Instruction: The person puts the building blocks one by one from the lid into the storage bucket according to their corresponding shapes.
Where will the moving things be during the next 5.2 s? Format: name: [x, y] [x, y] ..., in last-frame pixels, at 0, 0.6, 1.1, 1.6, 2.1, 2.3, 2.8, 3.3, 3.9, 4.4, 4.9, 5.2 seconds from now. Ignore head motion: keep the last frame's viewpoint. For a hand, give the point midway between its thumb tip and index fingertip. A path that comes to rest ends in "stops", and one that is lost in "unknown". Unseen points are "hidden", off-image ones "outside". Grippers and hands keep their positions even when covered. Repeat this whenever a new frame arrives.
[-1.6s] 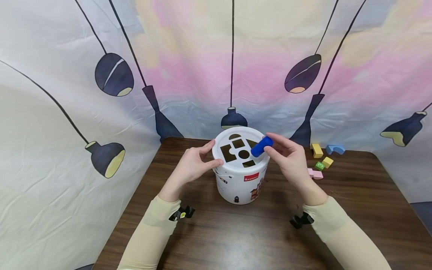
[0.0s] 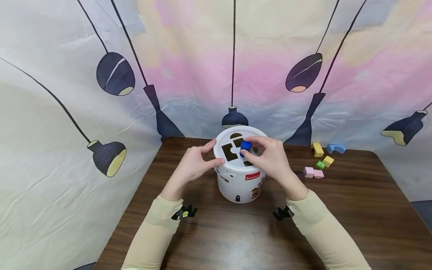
right hand: [238, 147] [239, 146] [239, 146] [250, 145] [285, 145] [288, 153] [296, 172] [294, 177] [290, 180] stops

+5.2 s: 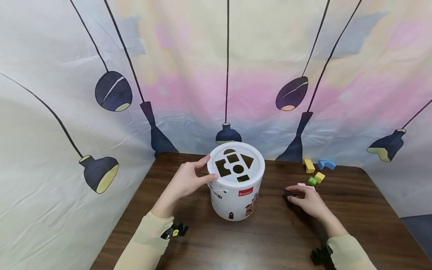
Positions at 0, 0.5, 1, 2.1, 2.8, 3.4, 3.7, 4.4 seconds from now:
dark brown triangular block: [289, 196] [286, 193] [281, 180] [268, 150] [258, 147] [255, 147] [255, 148] [250, 149]
right hand: [282, 194] [280, 189] [276, 178] [263, 146] [252, 144] [248, 143] [248, 144] [243, 148]

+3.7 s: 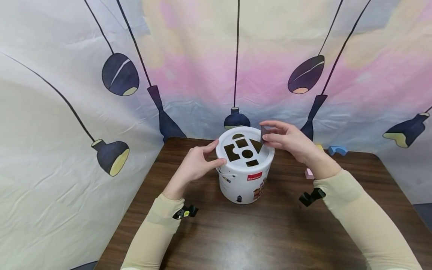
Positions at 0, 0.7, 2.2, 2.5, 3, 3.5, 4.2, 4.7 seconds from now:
right hand: [257, 131] [252, 134] [252, 140] [253, 140] [280, 138] [297, 161] [305, 172] [306, 172]

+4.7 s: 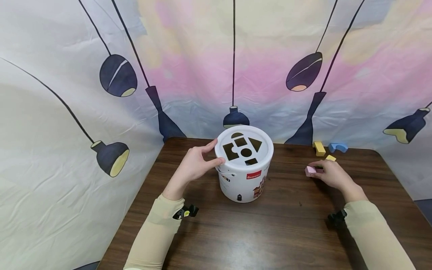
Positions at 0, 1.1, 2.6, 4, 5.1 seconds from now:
light pink cube block: [311, 171] [306, 169] [289, 137] [249, 137] [241, 140]
right hand: [306, 170] [301, 167] [285, 134] [243, 135] [236, 138]

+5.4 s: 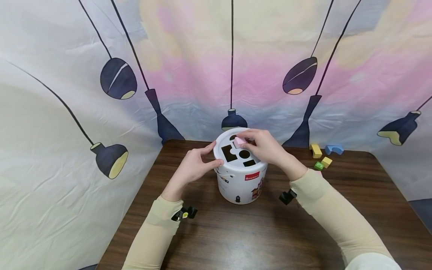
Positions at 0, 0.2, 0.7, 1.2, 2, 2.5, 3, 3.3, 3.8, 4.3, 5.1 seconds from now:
pink half-round block: [316, 174] [316, 174] [316, 174] [316, 174] [316, 174] [316, 174] [317, 175] [317, 176] [316, 176] [312, 174] [298, 156]
right hand: [233, 141] [233, 141] [233, 141] [234, 141] [289, 141] [307, 170] [309, 177] [310, 176] [308, 173] [303, 173] [292, 154]

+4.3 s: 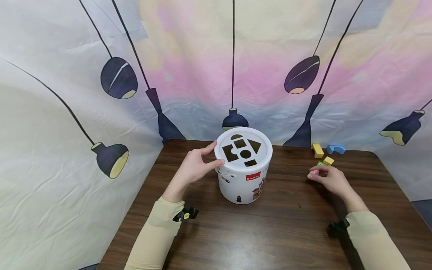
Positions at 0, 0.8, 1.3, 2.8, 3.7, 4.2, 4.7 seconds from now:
pink half-round block: [314, 174] [299, 156] [290, 144] [239, 134] [237, 135] [237, 138] hidden
right hand: [305, 173] [293, 154] [283, 144] [231, 133] stops

